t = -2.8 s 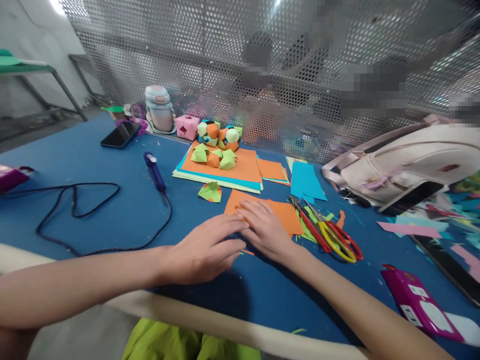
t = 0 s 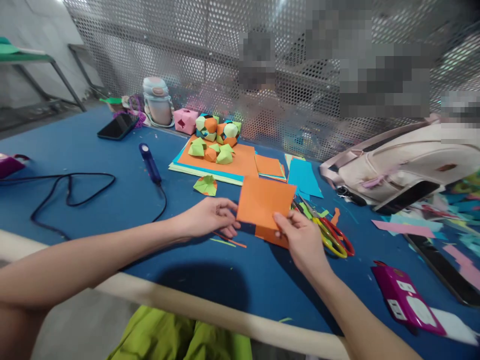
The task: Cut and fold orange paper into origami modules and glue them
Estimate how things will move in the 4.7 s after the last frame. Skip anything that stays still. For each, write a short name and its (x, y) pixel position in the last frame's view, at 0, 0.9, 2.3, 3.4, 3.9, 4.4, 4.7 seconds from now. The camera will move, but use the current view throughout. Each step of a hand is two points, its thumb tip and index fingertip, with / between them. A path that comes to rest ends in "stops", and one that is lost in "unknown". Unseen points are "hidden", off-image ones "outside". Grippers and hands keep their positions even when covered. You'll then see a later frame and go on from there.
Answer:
orange paper square: (265, 203) (323, 185) (349, 180) (356, 182) (370, 179) (387, 176) (381, 172)
thin paper strip scraps: (231, 243) (239, 239) hidden (219, 245) (251, 234) (288, 226) (309, 222)
left hand: (239, 221)/(241, 216) (224, 241)/(225, 241) (245, 241)/(244, 240) (231, 231)/(243, 232) (254, 219)/(260, 226) unknown
right hand: (275, 213)/(278, 224) (324, 204)/(327, 212) (346, 206)/(349, 213) (350, 209)/(352, 217) (360, 207)/(361, 214) (376, 205)/(378, 215) (377, 206)/(375, 218)

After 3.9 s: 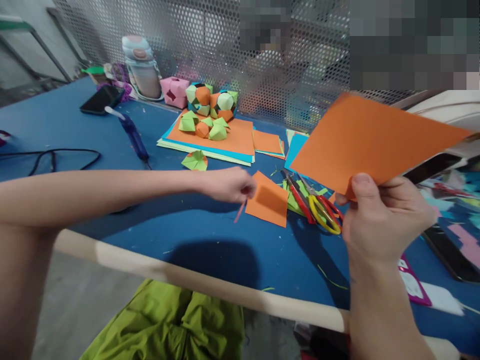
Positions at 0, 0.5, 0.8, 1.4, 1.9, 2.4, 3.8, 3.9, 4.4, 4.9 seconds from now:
orange paper square: (371, 143) (392, 139) (385, 132) (407, 157) (297, 241) (286, 220) (183, 161) (181, 158) (225, 183) (224, 197)
thin paper strip scraps: (240, 211) (279, 203) (302, 199) stops
right hand: (354, 178)/(355, 185) (374, 175)/(374, 186) (374, 174)/(370, 188) (398, 202)/(401, 204) (308, 247)/(304, 241) (305, 228)/(303, 223) (334, 210)/(327, 207) (334, 209)/(326, 205) (255, 175)/(248, 173) (236, 185)/(240, 194)

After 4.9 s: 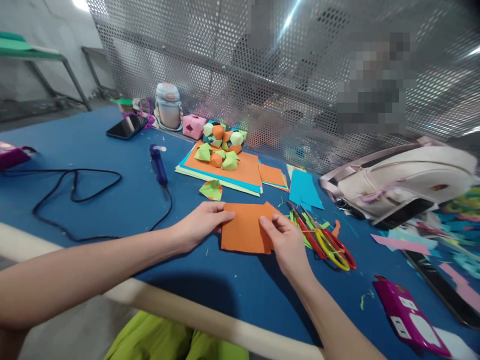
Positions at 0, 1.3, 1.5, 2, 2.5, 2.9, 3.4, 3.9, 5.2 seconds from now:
orange paper square: (247, 228) (228, 249) (228, 249) (226, 251) (226, 252) (225, 253) stops
left hand: (242, 216)/(242, 220) (211, 225)/(213, 228) (211, 225)/(213, 228) (211, 225)/(213, 228) (210, 224)/(213, 228) (210, 224)/(213, 228) (215, 221)/(217, 225) (218, 231)/(220, 235) (215, 230)/(219, 235)
right hand: (259, 218)/(260, 226) (248, 247)/(230, 246) (245, 249)/(225, 246) (241, 255)/(223, 251) (240, 258)/(223, 255) (240, 257)/(221, 256) (240, 256)/(221, 256) (240, 258)/(222, 256) (235, 263)/(218, 259)

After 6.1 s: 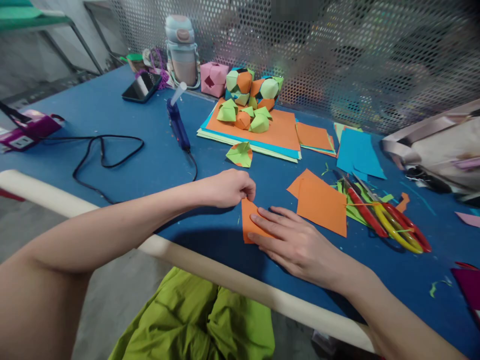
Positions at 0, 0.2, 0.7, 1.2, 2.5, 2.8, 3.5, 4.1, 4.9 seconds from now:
orange paper square: (253, 224) (254, 222) (254, 226) (262, 229) (282, 210) (281, 182) (291, 208) (290, 189) (298, 184)
left hand: (242, 194)/(250, 203) (239, 185)/(246, 193) (251, 203)/(251, 211) (254, 205)/(246, 206) (287, 207)/(283, 199) (274, 192)/(276, 186) (284, 207)/(283, 194) (286, 217)/(277, 201) (277, 216)/(277, 195)
right hand: (263, 245)/(248, 236) (263, 245)/(248, 236) (265, 245)/(249, 237) (301, 260)/(307, 277) (304, 195)/(305, 180) (304, 192)/(296, 199) (306, 191)/(307, 199) (293, 200)/(295, 202) (311, 194)/(307, 202)

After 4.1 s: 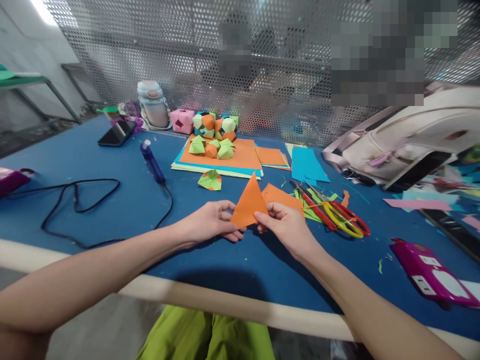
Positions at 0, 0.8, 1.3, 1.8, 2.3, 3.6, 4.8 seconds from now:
orange paper square: (250, 205) (255, 200) (260, 215) (247, 227) (245, 219) (240, 231) (236, 235)
left hand: (249, 229)/(244, 217) (242, 230)/(242, 212) (245, 210)/(243, 201) (245, 209)/(242, 225) (232, 215)/(237, 206) (217, 210)/(227, 214) (217, 212)/(225, 216)
right hand: (252, 214)/(257, 216) (262, 207)/(265, 214) (264, 209)/(281, 225) (247, 229)/(276, 238) (260, 223)/(265, 226) (253, 229)/(254, 234) (247, 236)/(232, 231)

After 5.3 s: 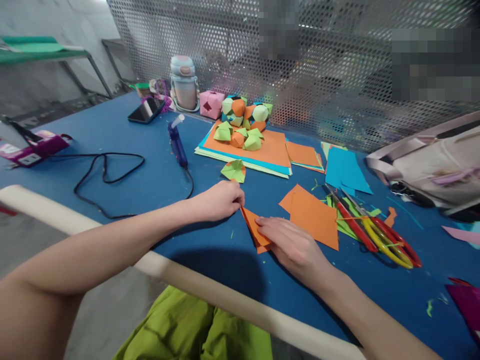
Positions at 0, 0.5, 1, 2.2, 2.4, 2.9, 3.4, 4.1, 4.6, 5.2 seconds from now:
orange paper square: (258, 231) (258, 230) (259, 230) (264, 226) (265, 226) (266, 232) (268, 234) (274, 231) stops
left hand: (236, 203)/(241, 209) (232, 200)/(240, 207) (237, 204)/(240, 210) (238, 206)/(243, 210) (240, 204)/(244, 208) (251, 205)/(251, 206) (247, 205)/(253, 207) (253, 207)/(260, 213) (252, 222)/(252, 222) (251, 223)/(251, 220)
right hand: (271, 236)/(255, 233) (271, 235)/(257, 234) (272, 234)/(256, 229) (279, 231)/(262, 230) (279, 229)/(263, 228) (276, 228)/(263, 220) (282, 232)/(262, 226) (286, 220)/(272, 216) (289, 228)/(272, 223) (288, 224)/(273, 219)

